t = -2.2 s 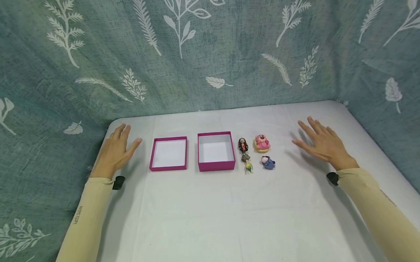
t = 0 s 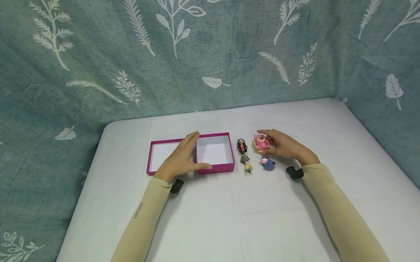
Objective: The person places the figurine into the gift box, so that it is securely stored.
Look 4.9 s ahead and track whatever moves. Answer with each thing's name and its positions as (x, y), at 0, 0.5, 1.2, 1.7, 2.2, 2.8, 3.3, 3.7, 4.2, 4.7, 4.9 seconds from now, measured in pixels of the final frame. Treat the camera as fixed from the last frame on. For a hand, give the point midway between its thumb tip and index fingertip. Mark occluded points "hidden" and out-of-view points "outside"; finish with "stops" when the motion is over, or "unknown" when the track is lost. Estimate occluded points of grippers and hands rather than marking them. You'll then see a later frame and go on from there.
pink bear figurine: (261, 143) (261, 143) (262, 142) (252, 136) (230, 140) (223, 146) (222, 146) (220, 147) stops
right hand: (263, 142) (263, 144) (264, 143) (255, 138) (234, 141) (227, 147) (225, 146) (223, 147) stops

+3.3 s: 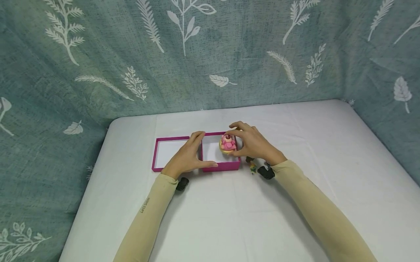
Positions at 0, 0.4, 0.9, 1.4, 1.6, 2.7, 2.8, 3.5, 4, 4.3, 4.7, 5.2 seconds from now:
right hand: (231, 144) (228, 145) (229, 146) (229, 147) (229, 147) (231, 147) (231, 146) (262, 145) (271, 151) (273, 157) (274, 161) (274, 163)

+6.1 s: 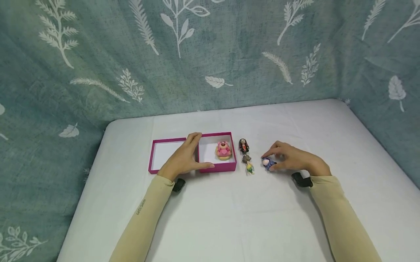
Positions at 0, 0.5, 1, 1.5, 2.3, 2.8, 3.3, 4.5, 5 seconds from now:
blue donkey figurine: (268, 164) (268, 164) (269, 163) (269, 162) (267, 157) (263, 153) (243, 148) (223, 152) (223, 153)

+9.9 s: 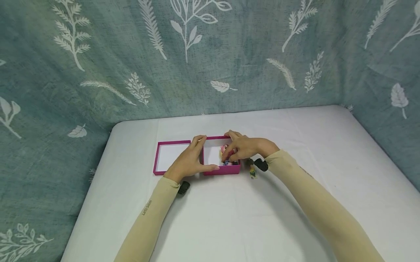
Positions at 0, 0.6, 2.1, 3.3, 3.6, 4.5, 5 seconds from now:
right hand: (231, 160) (231, 160) (252, 144) (249, 147) stops

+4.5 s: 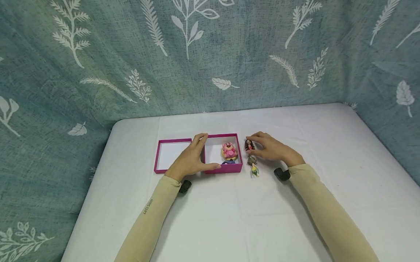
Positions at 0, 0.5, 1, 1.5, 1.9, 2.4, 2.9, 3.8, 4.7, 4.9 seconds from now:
black-haired girl figurine: (249, 146) (249, 146) (250, 146) (251, 146) (250, 141) (249, 139) (242, 137) (219, 147) (214, 149) (214, 150)
right hand: (251, 144) (252, 146) (251, 146) (252, 146) (252, 142) (252, 140) (244, 137) (221, 148) (217, 150) (217, 151)

